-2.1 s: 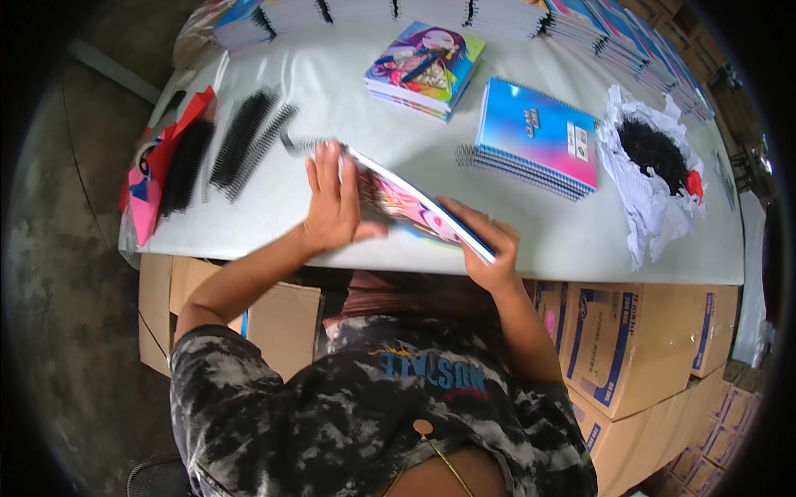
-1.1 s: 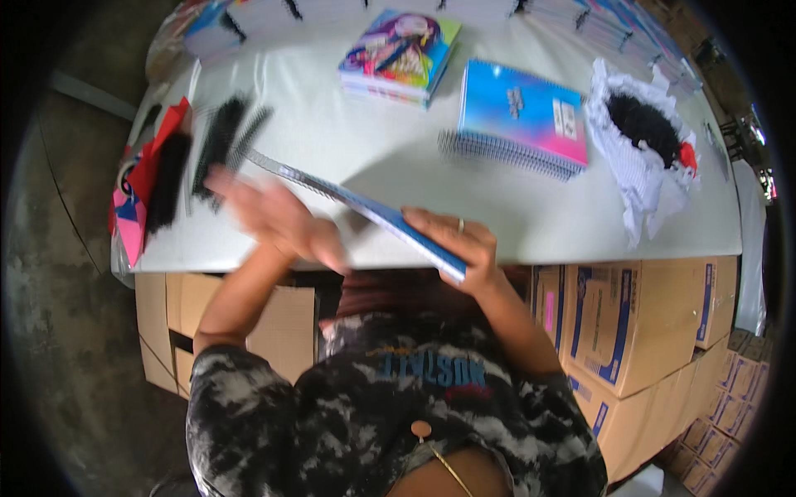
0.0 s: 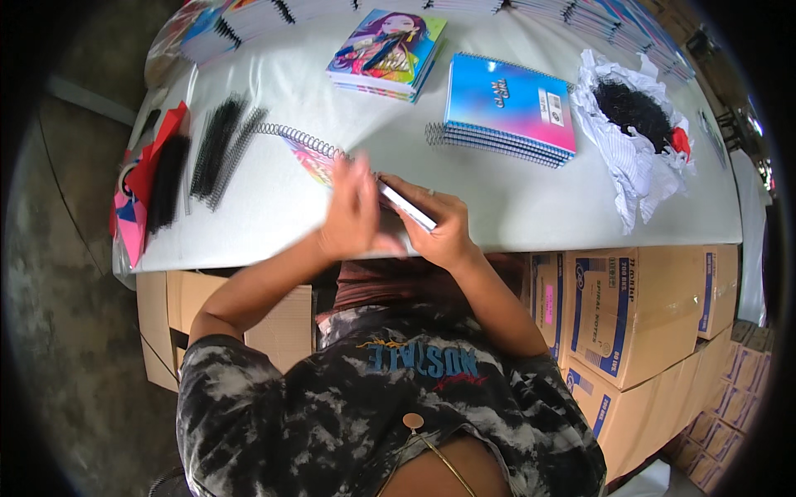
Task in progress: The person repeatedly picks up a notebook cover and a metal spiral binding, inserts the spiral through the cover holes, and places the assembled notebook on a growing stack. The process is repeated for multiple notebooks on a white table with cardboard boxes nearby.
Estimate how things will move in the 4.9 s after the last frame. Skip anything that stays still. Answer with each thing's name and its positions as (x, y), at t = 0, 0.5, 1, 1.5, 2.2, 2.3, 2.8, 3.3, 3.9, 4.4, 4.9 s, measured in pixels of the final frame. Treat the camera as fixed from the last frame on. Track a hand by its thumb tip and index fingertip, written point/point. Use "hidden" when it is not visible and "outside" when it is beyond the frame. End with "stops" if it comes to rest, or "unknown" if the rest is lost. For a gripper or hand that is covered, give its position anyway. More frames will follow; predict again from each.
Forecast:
colorful Glam Girl notebook: (354, 176) (351, 181) (366, 162) (422, 230) (432, 219) (435, 224) (517, 94) stops
black spiral coil: (317, 145) (331, 178) (365, 141) (452, 167) (472, 187) (473, 192) (518, 127) (506, 129) stops
colorful Glam Girl notebook: (388, 47) (388, 47) (388, 47) (388, 47) (388, 47) (388, 47) (388, 47) (397, 57) (440, 159) (405, 178) (415, 162)
black spiral coil: hidden hidden hidden hidden hidden hidden hidden hidden hidden (252, 124) (312, 133)
left hand: (393, 255)/(361, 174) (380, 241)/(315, 146) (427, 275)/(409, 197) (397, 162)/(404, 149) (412, 171)/(415, 160) (420, 173)/(419, 159) (460, 92)/(438, 82) (389, 66)/(387, 59) (330, 184)/(338, 122) (250, 132)/(240, 131) (310, 130)/(316, 146)
right hand: (398, 207)/(387, 177) (391, 215)/(374, 186) (394, 200)/(398, 151) (420, 176)/(429, 150) (423, 186)/(436, 171) (429, 182)/(443, 167) (568, 132)/(586, 120) (562, 134)/(586, 125) (507, 166)/(499, 140) (453, 185)/(447, 159) (464, 170)/(459, 148)

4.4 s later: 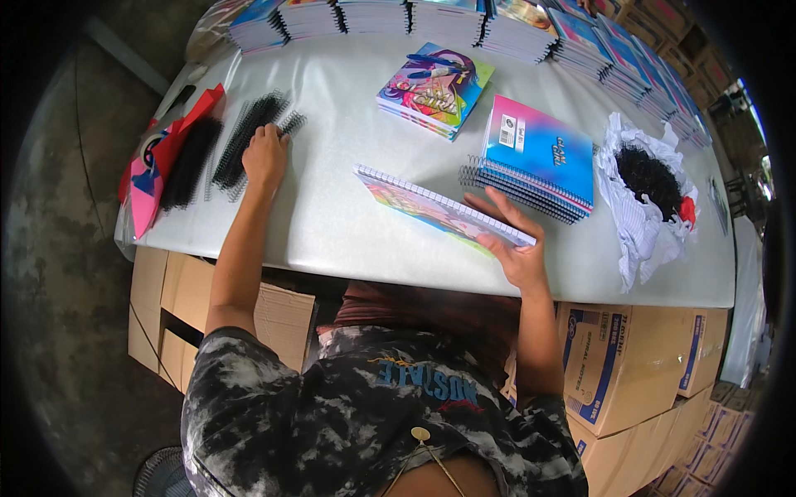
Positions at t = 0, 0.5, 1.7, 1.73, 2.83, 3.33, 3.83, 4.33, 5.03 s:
colorful Glam Girl notebook: (438, 214) (447, 200) (430, 219) (428, 220) (421, 238) (405, 229) (408, 217) (420, 191) (477, 244)
black spiral coil: (289, 127) (356, 152) (334, 152) (341, 156) (354, 174) (365, 189) (382, 189) (424, 179) (516, 206)
left hand: (285, 134)/(275, 131) (357, 150)/(356, 165) (387, 235)/(349, 159) (384, 230)/(336, 157) (394, 301)/(386, 224) (390, 243)/(350, 172) (435, 295)/(419, 220) (444, 318)/(450, 247) (464, 183)/(473, 172)
right hand: (480, 228)/(479, 203) (491, 215)/(491, 194) (468, 242)/(464, 220) (468, 244)/(464, 222) (457, 251)/(446, 232) (429, 257)/(428, 234) (430, 248)/(430, 217) (431, 232)/(447, 193) (481, 204)/(493, 192)

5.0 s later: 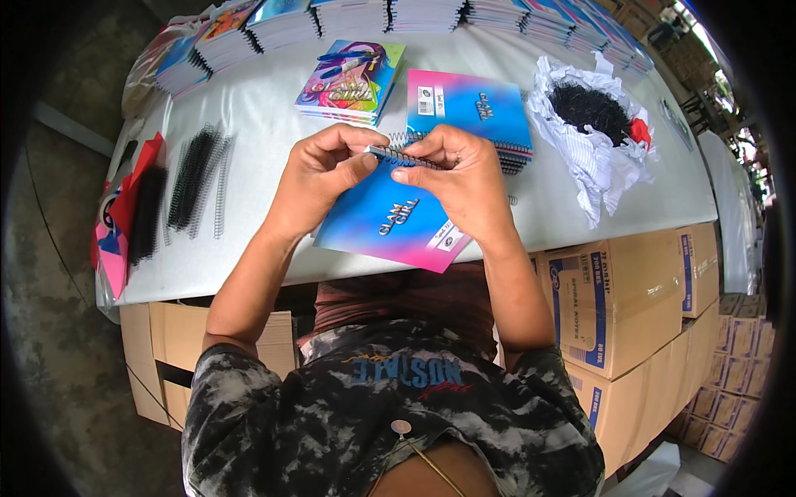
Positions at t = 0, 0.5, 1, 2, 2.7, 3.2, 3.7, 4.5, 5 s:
colorful Glam Girl notebook: (400, 214) (453, 92) (472, 112) (467, 108) stops
black spiral coil: (429, 165) (497, 39) (480, 79) (470, 74) stops
colorful Glam Girl notebook: (351, 77) (351, 77) (351, 77) (395, 123) (364, 206) (376, 184) (370, 188) (369, 194) (370, 199)
black spiral coil: hidden hidden hidden hidden (226, 157) (251, 185) (242, 202) (263, 178) (258, 183)
left hand: (373, 159)/(380, 147) (399, 58)/(382, 54) (417, 108)/(408, 124) (293, 122)/(306, 110) (226, 163)/(217, 164) (261, 153)/(276, 174) (264, 138)/(267, 176) (267, 166)/(266, 195) (267, 202)/(271, 182)
right hand: (397, 174)/(407, 159) (585, 93)/(599, 80) (528, 127)/(531, 127) (508, 127)/(461, 125) (403, 218)/(393, 199) (416, 187)/(407, 166) (414, 198)/(399, 177) (412, 204)/(400, 184) (407, 209)/(396, 190)

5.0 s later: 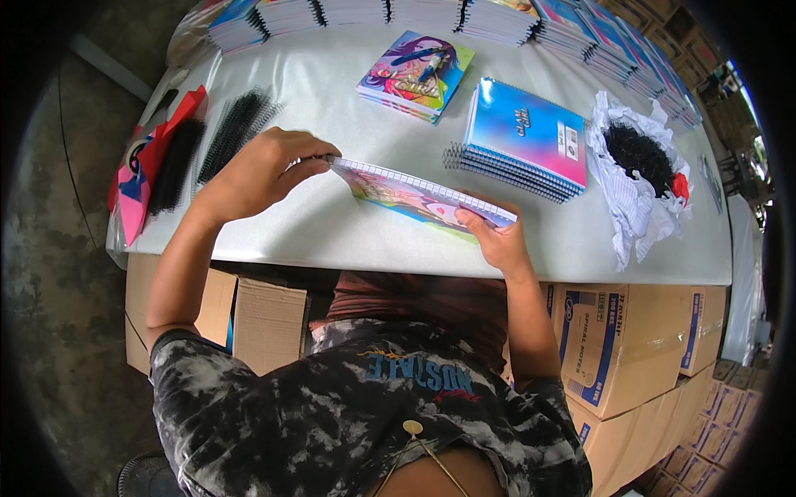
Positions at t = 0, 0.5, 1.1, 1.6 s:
colorful Glam Girl notebook: (420, 198) (415, 201) (397, 209) (382, 211)
black spiral coil: (311, 158) (327, 156) (280, 145) (294, 161)
left hand: (317, 179)/(325, 160) (329, 167)/(332, 149) (364, 206)/(297, 133) (366, 261)/(335, 185)
right hand: (457, 217)/(450, 195) (457, 218)/(447, 193) (432, 235)/(427, 209) (418, 245)/(414, 219)

